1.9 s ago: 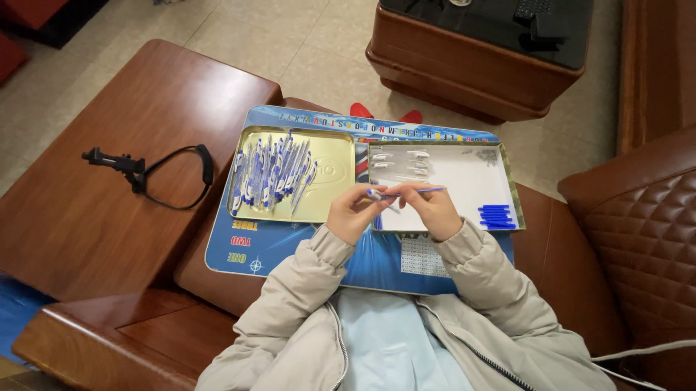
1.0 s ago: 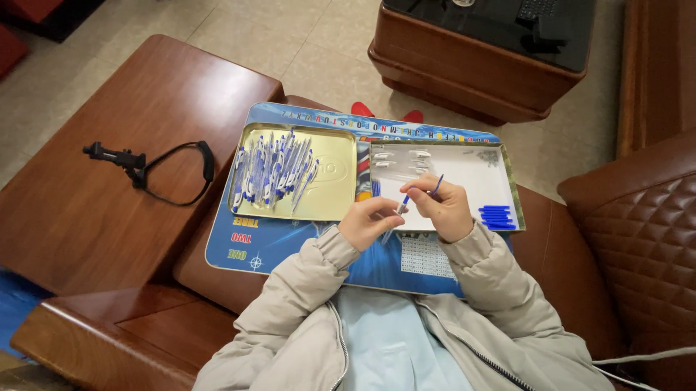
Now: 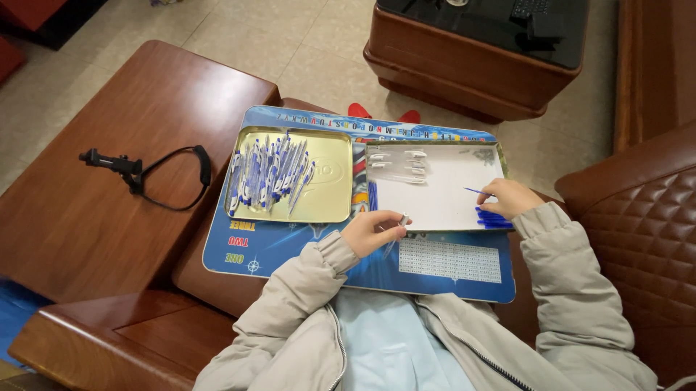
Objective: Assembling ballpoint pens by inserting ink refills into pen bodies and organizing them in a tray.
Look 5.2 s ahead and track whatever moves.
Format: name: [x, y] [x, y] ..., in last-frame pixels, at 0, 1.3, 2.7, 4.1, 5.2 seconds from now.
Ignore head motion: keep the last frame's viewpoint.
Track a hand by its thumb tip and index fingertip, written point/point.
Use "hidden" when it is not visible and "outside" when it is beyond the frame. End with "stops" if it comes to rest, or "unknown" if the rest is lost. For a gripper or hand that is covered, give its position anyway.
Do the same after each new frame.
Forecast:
blue ink refill: [482, 193] [480, 188] [502, 127] [442, 145] [490, 148]
clear pen barrel with white clip: [396, 235] [396, 231] [462, 129] [389, 148] [389, 148]
blue ink refill: hidden hidden [410, 198] [397, 185] [400, 184]
left hand: [405, 231]/[406, 223] [391, 214]/[396, 196] [393, 217]/[399, 214] [385, 205]/[390, 204] [385, 207]/[391, 207]
right hand: [481, 208]/[481, 205] [474, 192]/[474, 189] [473, 136]/[461, 122] [416, 149]/[412, 146] [486, 154]/[483, 148]

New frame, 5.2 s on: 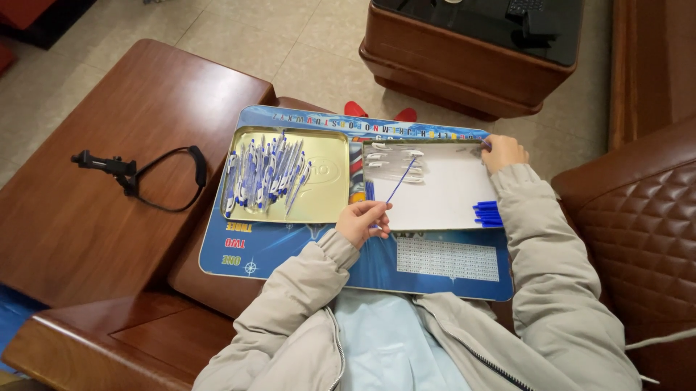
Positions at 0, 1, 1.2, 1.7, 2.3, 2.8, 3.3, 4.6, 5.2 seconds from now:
blue ink refill: [488, 146] [391, 179] [386, 185] [387, 190] [390, 197] [389, 200] [395, 191] [413, 188] [406, 199]
blue ink refill: [399, 182] [379, 203] [377, 204] [376, 202] hidden hidden hidden hidden hidden
clear pen barrel with white clip: [299, 186] [299, 186] [299, 186] [299, 186] [299, 186] [302, 175] [301, 176] [359, 182] [370, 194]
blue pen plunger: hidden hidden hidden hidden hidden hidden hidden [376, 165] [369, 185]
left hand: [384, 206]/[389, 206] [402, 225]/[407, 252] [403, 226]/[408, 252] [403, 224]/[409, 247] [342, 185]/[344, 188] [314, 188]/[310, 183] [313, 188]/[310, 184] [357, 188]/[359, 180] [373, 191]/[365, 179]
right hand: [484, 151]/[481, 145] [375, 188]/[378, 196] [372, 196]/[380, 202] [380, 195]/[382, 205] [382, 200]/[381, 210] [380, 204]/[378, 213] [389, 196]/[382, 204] [400, 183]/[389, 180] [388, 194]/[377, 190]

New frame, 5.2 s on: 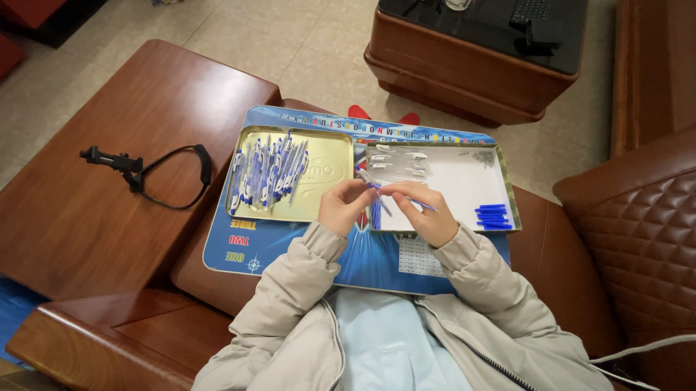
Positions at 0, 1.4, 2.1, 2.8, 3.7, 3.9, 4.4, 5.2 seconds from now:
blue ink refill: [410, 199] [419, 192] [430, 190] [482, 175] [494, 202] [493, 205] [492, 204] [478, 195]
clear pen barrel with white clip: [375, 192] [386, 217] [389, 215] [399, 232] [401, 233] [401, 234] [402, 234] [395, 217]
blue pen plunger: [373, 186] [387, 219] [402, 202] [464, 192] [492, 209] stops
left hand: [377, 191]/[369, 179] [396, 217]/[391, 205] [398, 221]/[392, 209] [405, 227]/[408, 220] [406, 228]/[408, 223] [406, 228]/[410, 224] [406, 231]/[411, 227] [394, 221]/[397, 197]
right hand: [392, 194]/[382, 190] [401, 195]/[392, 208] [404, 194]/[401, 189] [456, 180]/[458, 161] [490, 223]/[487, 217] [487, 227]/[485, 219] [482, 221]/[486, 223] [465, 197]/[460, 204]

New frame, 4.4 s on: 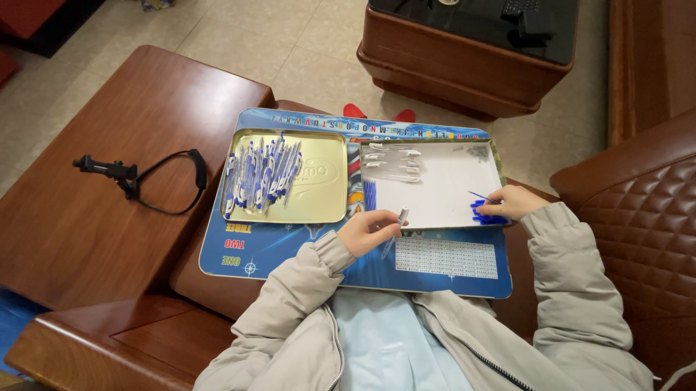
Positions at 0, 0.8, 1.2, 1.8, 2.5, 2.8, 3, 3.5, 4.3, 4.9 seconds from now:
blue ink refill: [486, 198] [471, 189] [417, 217] [443, 183] [495, 117] [404, 156] [396, 159] [387, 156] [447, 130] [487, 147]
clear pen barrel with white clip: [395, 231] [387, 215] [388, 209] [408, 192] [442, 128] [398, 146] [389, 149] [387, 146] stops
left hand: [399, 228]/[405, 224] [387, 218]/[389, 195] [383, 208]/[380, 192] [390, 215]/[400, 210] [390, 215]/[401, 212] [392, 216]/[401, 214] [391, 216]/[401, 214] [392, 215]/[401, 214] stops
right hand: [477, 215]/[481, 217] [458, 191]/[454, 199] [399, 229]/[386, 208] [412, 192]/[410, 181] [457, 128]/[443, 120] [406, 161]/[402, 141] [397, 162]/[398, 157] [388, 166]/[391, 159] [429, 140]/[427, 140] [486, 157]/[490, 158]

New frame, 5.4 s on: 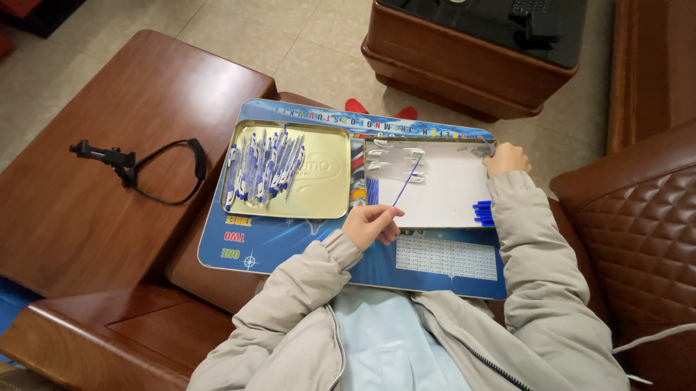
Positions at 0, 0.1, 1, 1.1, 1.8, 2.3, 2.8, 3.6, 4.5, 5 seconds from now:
blue ink refill: [490, 150] [493, 148] [412, 162] [400, 170] [394, 180] [390, 186] [403, 180] [405, 187] [415, 187] [418, 179]
blue ink refill: [406, 184] [405, 183] [393, 189] [388, 193] [381, 198] [376, 202] hidden hidden hidden hidden
clear pen barrel with white clip: hidden hidden hidden hidden hidden hidden [308, 169] [379, 208] [384, 200] [379, 203]
blue pen plunger: hidden hidden hidden hidden hidden hidden [323, 155] [390, 185] [366, 182] [368, 178]
left hand: [394, 210]/[401, 214] [393, 208]/[401, 214] [377, 197]/[377, 192] [380, 198]/[380, 194] [380, 197]/[385, 192] [301, 181]/[294, 168] [305, 176]/[295, 176] [386, 200]/[386, 190] [381, 197]/[374, 178] [381, 194]/[374, 179]
right hand: [492, 160]/[496, 161] [494, 155]/[497, 157] [400, 169]/[401, 174] [390, 181]/[391, 187] [380, 199]/[381, 201] [386, 191]/[385, 199] [397, 183]/[393, 191] [392, 190]/[389, 189] [396, 186]/[382, 186] [413, 170]/[393, 181]

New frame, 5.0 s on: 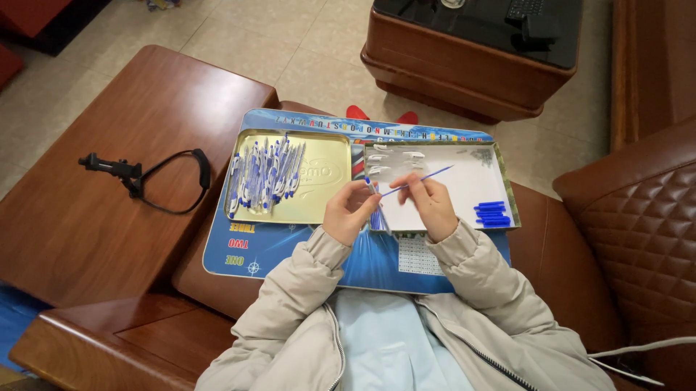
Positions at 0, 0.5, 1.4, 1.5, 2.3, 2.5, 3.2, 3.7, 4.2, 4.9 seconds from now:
blue ink refill: [416, 181] [419, 192] [489, 192] [489, 193] [481, 191] [460, 191] [479, 183] [484, 152] [446, 152] [412, 152]
clear pen barrel with white clip: [378, 206] [385, 214] [396, 230] [395, 230] [396, 233] [402, 233] [426, 205] [455, 159] [427, 144] [393, 148]
blue pen plunger: [368, 181] [393, 194] [485, 207] [487, 206] hidden hidden hidden hidden hidden hidden
left hand: [380, 198]/[374, 182] [394, 210]/[389, 194] [403, 223]/[406, 214] [403, 223]/[406, 214] [402, 223]/[405, 208] [395, 217]/[399, 202] [400, 226]/[401, 220] [402, 229]/[404, 225] [404, 230]/[405, 227] [406, 234]/[406, 230]
right hand: [411, 173]/[391, 184] [395, 186]/[392, 182] [485, 207]/[483, 203] [486, 209]/[484, 205] [471, 196]/[470, 201] [448, 195]/[447, 203] [451, 196]/[446, 187] [458, 162]/[453, 150] [428, 162]/[419, 150] [404, 160]/[405, 155]

